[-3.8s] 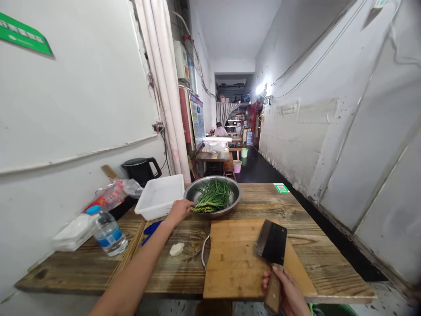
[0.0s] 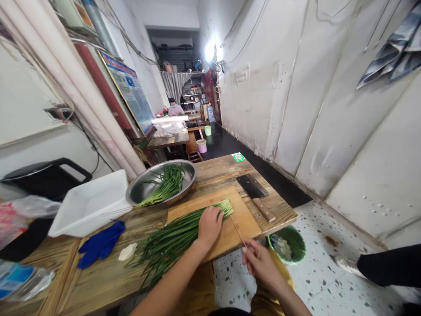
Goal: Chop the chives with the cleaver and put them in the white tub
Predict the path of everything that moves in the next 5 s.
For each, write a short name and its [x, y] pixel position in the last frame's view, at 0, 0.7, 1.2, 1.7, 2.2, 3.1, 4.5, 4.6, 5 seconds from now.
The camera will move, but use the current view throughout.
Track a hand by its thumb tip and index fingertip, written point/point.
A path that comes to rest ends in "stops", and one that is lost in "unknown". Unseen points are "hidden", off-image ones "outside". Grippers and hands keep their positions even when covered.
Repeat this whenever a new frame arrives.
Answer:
cleaver with wooden handle: [255, 193] [255, 193] [255, 193] [255, 193] [255, 193] hidden [245, 220] [240, 217] [253, 220]
left hand: [223, 213]/[222, 211] [229, 215]/[225, 202] [228, 214]/[226, 203] [228, 214]/[225, 202] [227, 213]/[225, 202] [227, 214]/[224, 202] [227, 214]/[224, 202] [227, 214]/[224, 202] [211, 215]/[203, 202]
right hand: [242, 246]/[239, 241] [244, 244]/[238, 231] [243, 243]/[235, 228] [239, 240]/[233, 229] [236, 230]/[232, 222] unknown

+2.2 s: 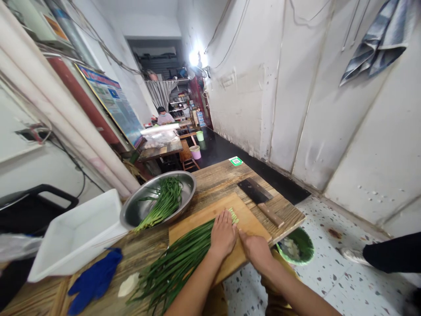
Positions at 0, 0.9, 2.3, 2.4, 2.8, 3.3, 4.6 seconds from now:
cleaver with wooden handle: [258, 197] hidden [255, 230] [249, 227] [263, 229] [327, 280] [244, 224]
skewered bunch of chives: [194, 243] [191, 247] [188, 248] [187, 249] [183, 248] [199, 242] [189, 247]
left hand: [234, 224]/[230, 212] [234, 225]/[228, 212] [234, 225]/[228, 212] [233, 225]/[229, 212] [217, 229]/[207, 215] [198, 252]/[188, 235] [232, 222]/[227, 210]

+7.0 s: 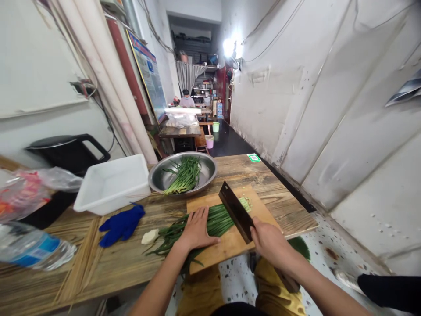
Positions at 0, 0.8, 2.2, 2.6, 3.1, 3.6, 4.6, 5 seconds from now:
cleaver with wooden handle: [239, 218] [224, 224] [221, 220] [220, 219] [215, 210] [247, 227] [273, 183] [273, 192]
skewered bunch of chives: [214, 220] [217, 218] [226, 213] [228, 212] [232, 211] stops
left hand: [218, 240]/[207, 207] [215, 229]/[208, 212] [213, 230]/[210, 214] stops
right hand: [254, 227]/[252, 227] [237, 241]/[232, 234] [235, 249]/[230, 229] [234, 247]/[229, 231] [224, 235]/[223, 222] [263, 242]/[256, 235] [285, 201]/[277, 189] [285, 208]/[277, 198]

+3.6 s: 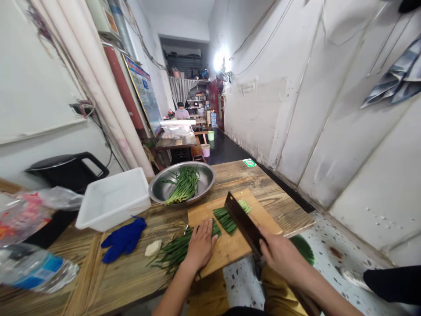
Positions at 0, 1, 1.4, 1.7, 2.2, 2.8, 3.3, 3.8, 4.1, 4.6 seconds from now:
cleaver with wooden handle: [247, 228] [267, 183] [270, 193] [272, 193] [270, 194] [270, 195] [272, 199] stops
skewered bunch of chives: [227, 218] [227, 218] [227, 218] [227, 218] [227, 218] [227, 218] [227, 218] [227, 218] [227, 218] [240, 209]
cut-off chive leaf ends: [182, 248] [185, 245] [186, 245] [185, 244] [185, 244] [184, 244] [185, 243] [184, 245] [186, 244] [193, 231]
left hand: [214, 235]/[211, 221] [215, 236]/[212, 221] [214, 236]/[212, 221] [215, 236]/[212, 221] [214, 236]/[211, 221] [215, 235]/[212, 221] [215, 236]/[212, 221] [214, 235]/[211, 221] [214, 236]/[212, 221] [215, 221]/[213, 211]
right hand: [262, 239]/[256, 234] [278, 199]/[271, 189] [281, 207]/[273, 198] [278, 207]/[275, 199] [273, 206]/[272, 200] [272, 208]/[273, 201] [257, 222]/[257, 225] [256, 216]/[255, 220] [257, 216]/[254, 221] [261, 214]/[258, 216]

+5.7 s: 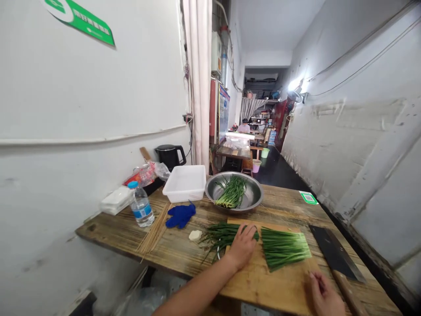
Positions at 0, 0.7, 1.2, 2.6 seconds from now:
skewered bunch of chives: [284, 248] [285, 248] [281, 237] [253, 269]
left hand: [256, 242]/[254, 244] [190, 261]/[197, 254] [233, 256]/[235, 240] [256, 311]/[260, 272]
right hand: [310, 275]/[309, 275] [310, 269]/[308, 269] [301, 268]/[295, 269] [296, 285]/[290, 292]

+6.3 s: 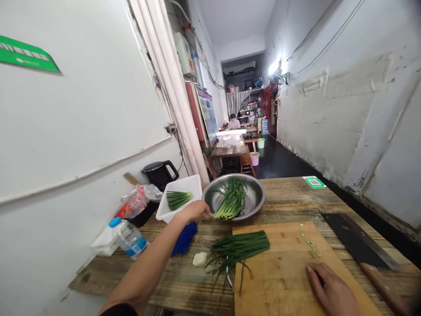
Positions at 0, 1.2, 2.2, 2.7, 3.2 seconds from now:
skewered bunch of chives: [230, 201] [220, 188] hidden hidden [215, 260]
left hand: [206, 218]/[209, 216] [200, 177]/[197, 180] unknown

